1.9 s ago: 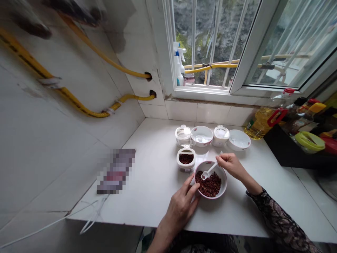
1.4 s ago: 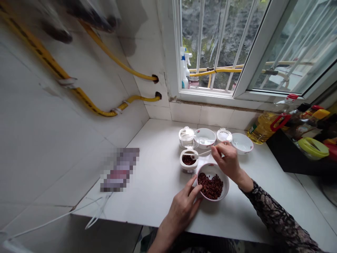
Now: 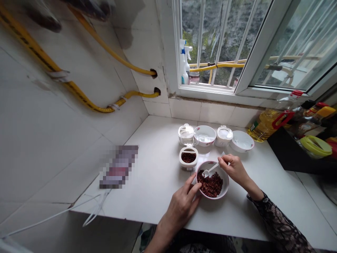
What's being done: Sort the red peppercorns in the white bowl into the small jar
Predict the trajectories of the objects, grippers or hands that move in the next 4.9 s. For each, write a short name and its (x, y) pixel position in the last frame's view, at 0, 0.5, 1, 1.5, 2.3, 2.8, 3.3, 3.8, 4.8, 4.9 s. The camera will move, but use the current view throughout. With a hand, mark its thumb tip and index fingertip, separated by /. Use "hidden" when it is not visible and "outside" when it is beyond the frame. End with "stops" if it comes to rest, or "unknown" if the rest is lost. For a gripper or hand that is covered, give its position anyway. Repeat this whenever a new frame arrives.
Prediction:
small white plastic spoon: (212, 169) (212, 169) (210, 172) (211, 169) (198, 150) (216, 164) (216, 170) (214, 173) (201, 157) (203, 158)
right hand: (218, 158)/(227, 169) (216, 159)/(226, 170) (214, 160)/(225, 172) (217, 157)/(223, 168) (206, 145)/(209, 155) (219, 156)/(227, 167) (221, 159)/(232, 168) (219, 159)/(230, 169) (208, 152)/(212, 162) (212, 151)/(217, 163)

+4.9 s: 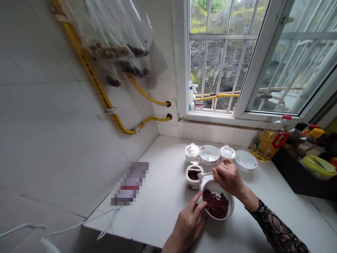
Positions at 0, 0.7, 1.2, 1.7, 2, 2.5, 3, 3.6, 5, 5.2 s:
small white plastic spoon: (207, 174) (222, 181) (226, 182) (225, 182) (224, 182) (224, 185) (223, 185) (218, 188) stops
left hand: (201, 212)/(207, 203) (207, 212)/(206, 208) (210, 206)/(211, 198) (206, 211)/(212, 201) (206, 216)/(214, 202) (205, 208)/(211, 200) (211, 225)/(221, 221) (211, 227)/(219, 221) (214, 228)/(221, 224) (214, 228)/(220, 224)
right hand: (214, 167)/(220, 178) (230, 173)/(235, 185) (231, 177)/(236, 188) (228, 178)/(236, 190) (228, 178)/(233, 189) (226, 178)/(228, 188) (225, 177)/(228, 188) (222, 180)/(226, 192) (225, 177)/(231, 190) (225, 177)/(232, 190)

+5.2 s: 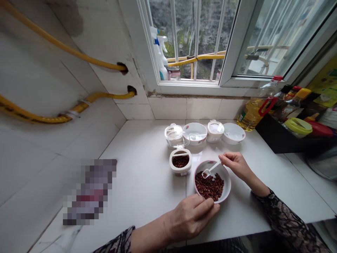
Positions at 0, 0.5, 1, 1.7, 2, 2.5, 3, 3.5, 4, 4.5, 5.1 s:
small white plastic spoon: (212, 168) (211, 168) (211, 167) (190, 159) (207, 165) (211, 166) (210, 164) (193, 157) (210, 164) (210, 164) (209, 166)
right hand: (218, 155)/(225, 166) (217, 155)/(224, 166) (217, 155)/(224, 165) (197, 157)/(202, 165) (215, 153)/(222, 165) (214, 155)/(224, 166) (214, 150)/(223, 161) (204, 152)/(204, 159) (216, 151)/(222, 161) (211, 154)/(222, 163) (211, 152)/(221, 161)

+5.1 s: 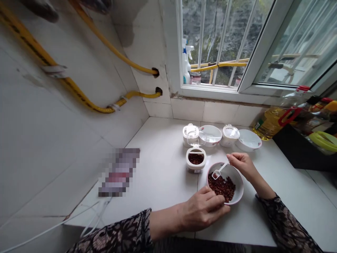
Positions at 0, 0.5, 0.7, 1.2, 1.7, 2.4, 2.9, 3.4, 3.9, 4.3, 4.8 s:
small white plastic spoon: (222, 168) (219, 160) (213, 153) (213, 156) (221, 169) (223, 165) (216, 151) (219, 159) (223, 170) (224, 169) (219, 157)
right hand: (226, 154)/(234, 165) (225, 149)/(232, 161) (224, 144)/(226, 156) (225, 152)/(226, 161) (223, 158)/(234, 169) (227, 152)/(234, 164) (226, 143)/(228, 156) (229, 151)/(234, 163) (225, 158)/(237, 169) (229, 154)/(237, 166) (228, 146)/(233, 159)

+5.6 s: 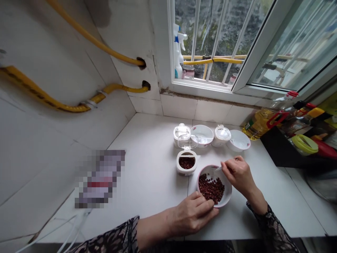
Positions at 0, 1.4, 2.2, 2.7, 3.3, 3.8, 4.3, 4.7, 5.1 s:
small white plastic spoon: (219, 169) (200, 157) (212, 171) (213, 172) (203, 155) (212, 165) (216, 173) stops
right hand: (221, 162)/(226, 174) (210, 152)/(212, 163) (216, 163)/(222, 175) (221, 159)/(226, 171) (215, 148)/(216, 159) (223, 156)/(227, 168) (218, 163)/(227, 175) (222, 159)/(229, 172) (220, 161)/(227, 172)

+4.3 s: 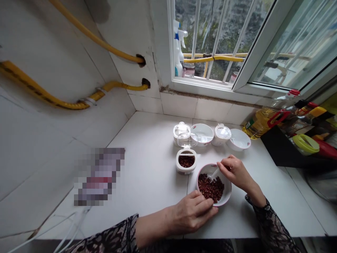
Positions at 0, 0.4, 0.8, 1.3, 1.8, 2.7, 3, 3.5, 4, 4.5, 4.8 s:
small white plastic spoon: (215, 172) (216, 172) (214, 173) (204, 156) (218, 167) (216, 173) (215, 173) (201, 155) (216, 166) (213, 170) (214, 171)
right hand: (218, 162)/(227, 174) (222, 158)/(229, 171) (219, 159)/(227, 171) (215, 152)/(216, 163) (226, 158)/(233, 170) (223, 160)/(229, 172) (221, 159)/(229, 172) (212, 148)/(214, 160) (224, 156)/(230, 168) (219, 160)/(226, 172) (222, 157)/(227, 169)

